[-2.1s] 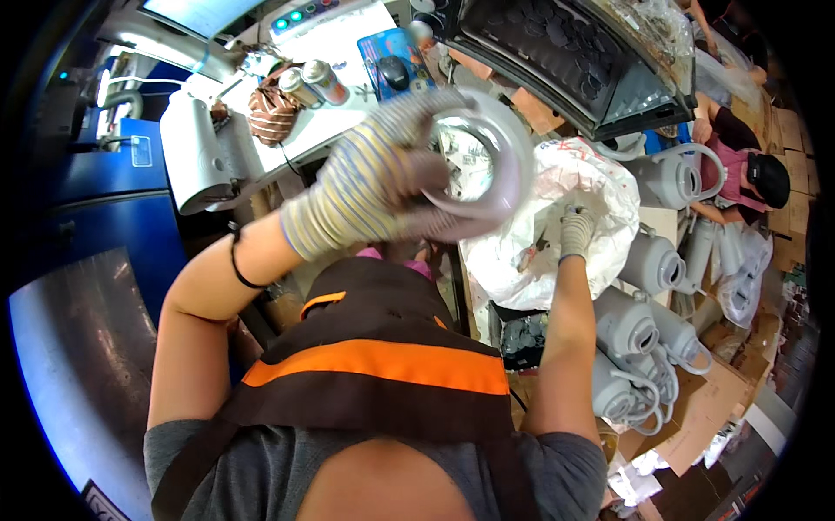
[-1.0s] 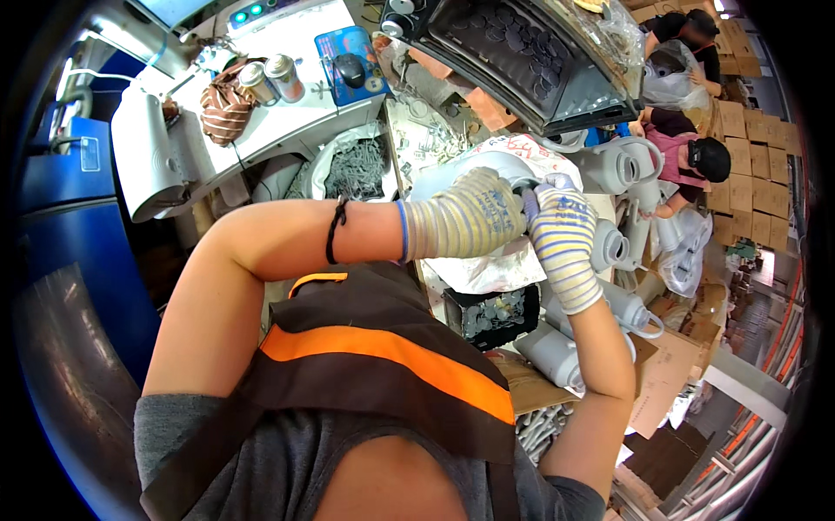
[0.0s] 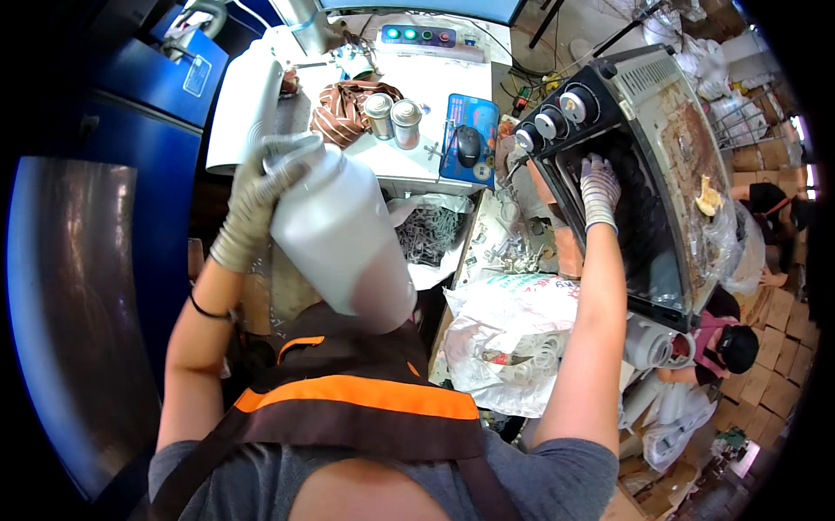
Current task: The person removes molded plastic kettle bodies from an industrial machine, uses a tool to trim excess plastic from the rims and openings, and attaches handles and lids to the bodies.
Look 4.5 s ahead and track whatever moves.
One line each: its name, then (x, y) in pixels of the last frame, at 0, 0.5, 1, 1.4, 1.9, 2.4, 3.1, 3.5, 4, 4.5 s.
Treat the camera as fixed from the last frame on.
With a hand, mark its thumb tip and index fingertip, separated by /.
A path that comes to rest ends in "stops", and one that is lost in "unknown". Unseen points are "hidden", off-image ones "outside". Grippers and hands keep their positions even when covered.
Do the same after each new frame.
gray plastic kettle body: (342, 237) (323, 247) (393, 256) (378, 262) (382, 258) (328, 252) (298, 254) (296, 248) (290, 250) (311, 231)
dark gray round disc: hidden (576, 176) (406, 348) (393, 353) (387, 358) (382, 358) (364, 347) (359, 334) (349, 337) (371, 315)
left hand: (312, 168)/(309, 151) (302, 120)/(329, 115) (393, 114)/(405, 129) (371, 123)/(390, 128) (355, 114)/(367, 115) (278, 82)/(326, 80) (237, 93)/(292, 85) (245, 103)/(288, 94) (211, 98)/(263, 89) (209, 129)/(242, 124)
right hand: (583, 158)/(595, 156) (575, 183)/(570, 179) (417, 346)/(416, 344) (399, 350)/(402, 348) (391, 348)/(401, 346) (396, 356)/(390, 336) (367, 348)/(372, 337) (348, 352)/(364, 324) (342, 344)/(350, 332) (388, 345)/(398, 322)

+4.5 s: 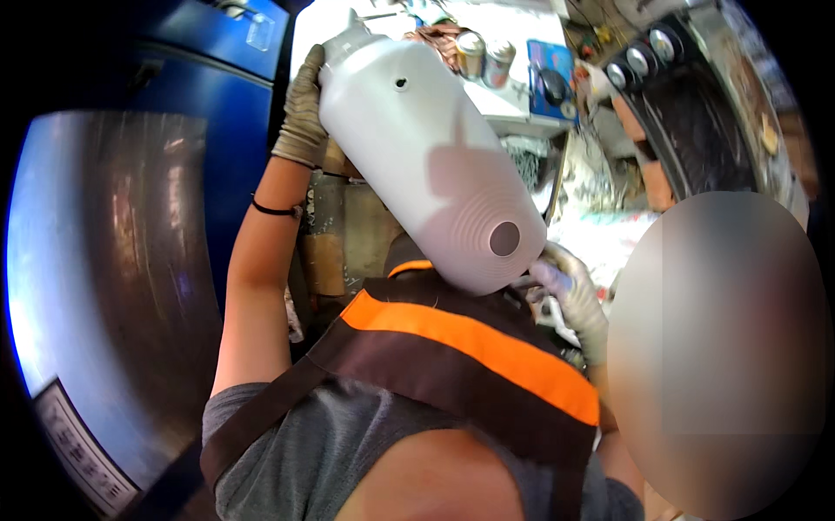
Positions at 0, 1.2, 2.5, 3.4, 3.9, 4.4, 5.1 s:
gray plastic kettle body: (428, 159) (313, 45) (345, 39) (361, 61) stops
gray plastic kettle body: hidden (267, 234) (312, 232) (473, 257) (620, 348) (624, 367) (641, 353)
left hand: (323, 48)/(357, 48) (280, 273)/(281, 266) (304, 246)/(312, 247) (435, 143)/(453, 140) (632, 320)/(662, 306) (620, 356)/(639, 347) (639, 350)/(689, 330)
right hand: (534, 261)/(532, 244) (383, 69)/(393, 58) (411, 96)/(404, 105) (502, 334)/(516, 310) (533, 486)/(533, 486) (535, 498)/(533, 500) (644, 395)/(663, 401)

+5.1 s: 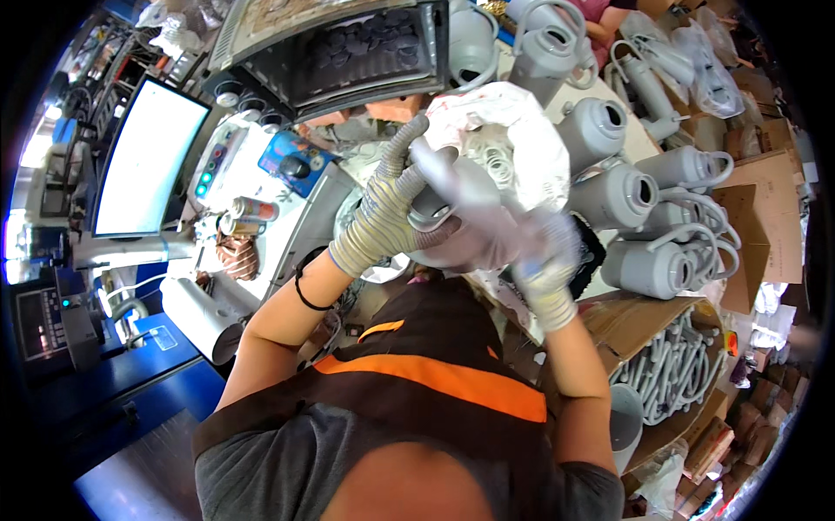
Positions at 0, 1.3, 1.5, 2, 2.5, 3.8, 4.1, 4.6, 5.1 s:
gray plastic kettle body: (457, 221) (452, 234) (505, 208) (508, 220) (504, 226) (519, 53) stops
curved gray kettle handle: (463, 193) (408, 130) (430, 114) (425, 124) (436, 113) outside hidden hidden hidden
blue sliding machine door with window: (150, 462) (150, 462) (150, 462) (150, 462) (150, 462) (150, 462) (150, 462) outside outside
left hand: (454, 222)/(443, 146) (413, 206)/(408, 187) (450, 178)/(458, 170) (456, 175)/(461, 165) (464, 175)/(467, 167) (344, 280)/(345, 277) (185, 358)/(181, 352) (107, 401)/(105, 397) (123, 429)/(129, 428)
right hand: (531, 223)/(559, 193) (485, 226)/(467, 165) (493, 226)/(519, 197) (518, 232)/(545, 202) (500, 237)/(524, 209) (346, 384)/(314, 363) outside (223, 476)/(215, 462) (302, 384)/(325, 390)

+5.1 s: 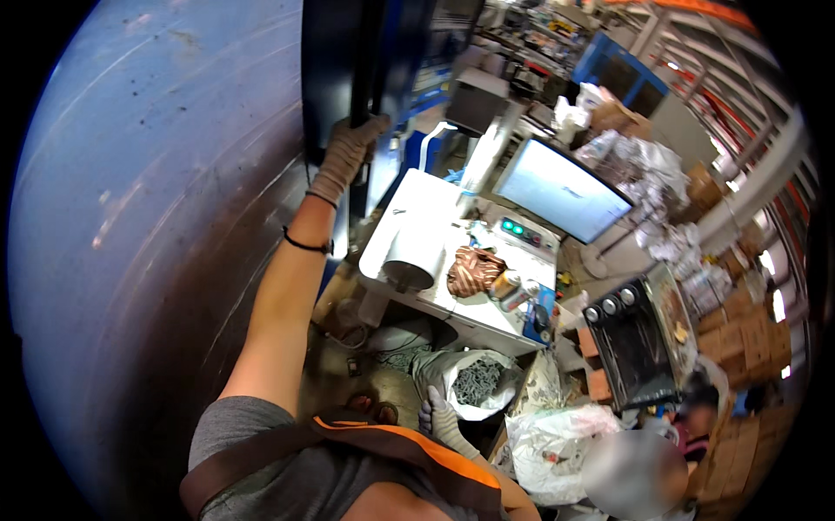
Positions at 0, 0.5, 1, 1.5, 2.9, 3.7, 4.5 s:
gray plastic kettle body: hidden hidden hidden hidden (419, 291) (550, 309) (569, 388)
blue sliding machine door with window: (163, 208) (80, 430) hidden hidden (195, 196) (392, 228) (392, 228)
left hand: (387, 121)/(378, 130) (188, 367)/(216, 373) unknown
right hand: (431, 388)/(428, 410) (351, 349)/(360, 365) (139, 259)/(149, 268) (67, 135)/(64, 143) (433, 305)/(446, 303) (474, 350)/(484, 344) (549, 457)/(541, 460)

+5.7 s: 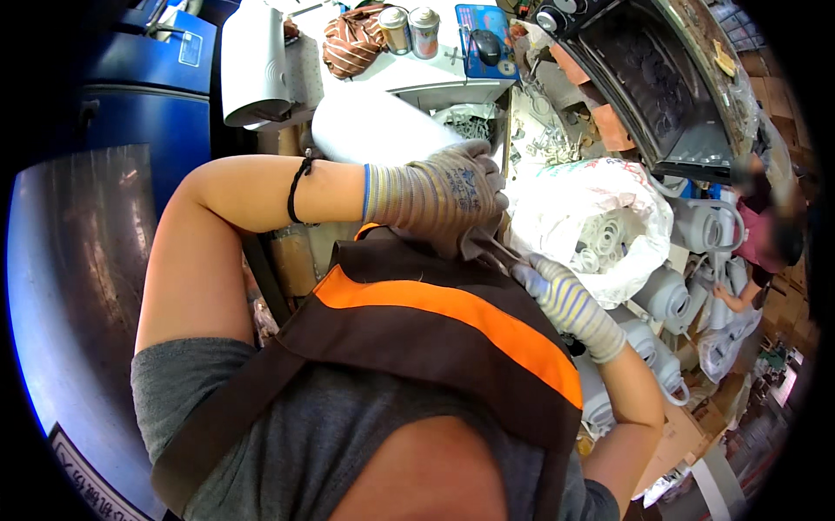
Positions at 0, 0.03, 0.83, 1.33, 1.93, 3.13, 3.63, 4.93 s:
gray plastic kettle body: (398, 146) (400, 142) (476, 122) (503, 115) (606, 207) (600, 198) (511, 128) (418, 133)
small trimming knife with red handle: (506, 253) (503, 249) (504, 227) (569, 249) (606, 248) (606, 248) (606, 248) hidden
left hand: (456, 239)/(493, 205) (456, 235)/(492, 201) (500, 194)/(524, 173) (509, 162)/(523, 135) (579, 242)/(606, 215) (607, 252)/(612, 247) (482, 112)/(463, 77) (379, 3)/(391, 13)
right hand: (516, 268)/(517, 263) (516, 266)/(514, 264) (512, 223)/(497, 238) (583, 234)/(562, 243) (629, 239)/(633, 242) (647, 227)/(663, 222) (625, 83)/(625, 83) (504, 186)/(497, 186)

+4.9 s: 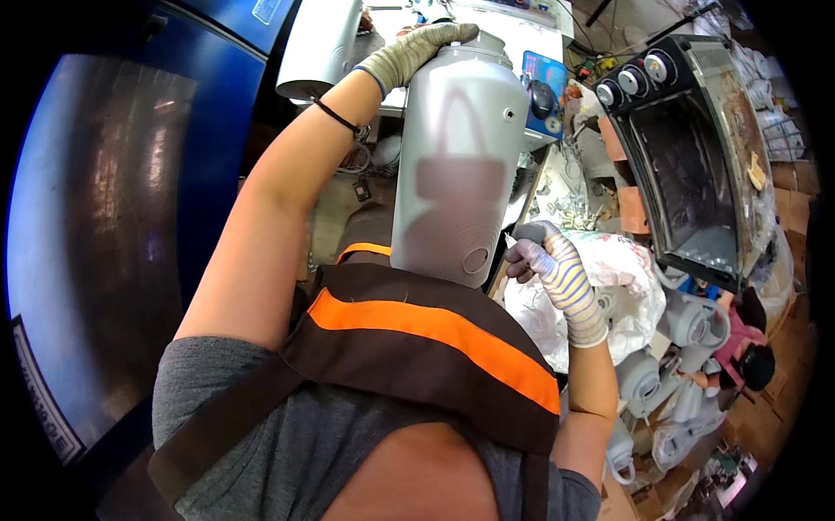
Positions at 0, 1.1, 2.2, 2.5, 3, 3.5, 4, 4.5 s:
gray plastic kettle body: (459, 163) (461, 168) (447, 169) (444, 169) (444, 174) (450, 174) (432, 144) (435, 153)
dark gray round disc: (527, 234) (479, 257) (477, 261) (475, 258) (468, 263) (462, 265) (480, 250) (466, 271)
left hand: (467, 30)/(473, 43) (471, 43)/(479, 42) (443, 41)/(450, 35) (439, 39)/(447, 31) (439, 40)/(451, 39) (434, 38)/(451, 42) outside outside
right hand: (524, 239)/(516, 236) (481, 261)/(483, 271) (489, 261)/(486, 259) (485, 255)/(483, 256) (475, 258)/(475, 255) (467, 258)/(471, 256) (508, 238)/(480, 222) (479, 262)/(477, 245)

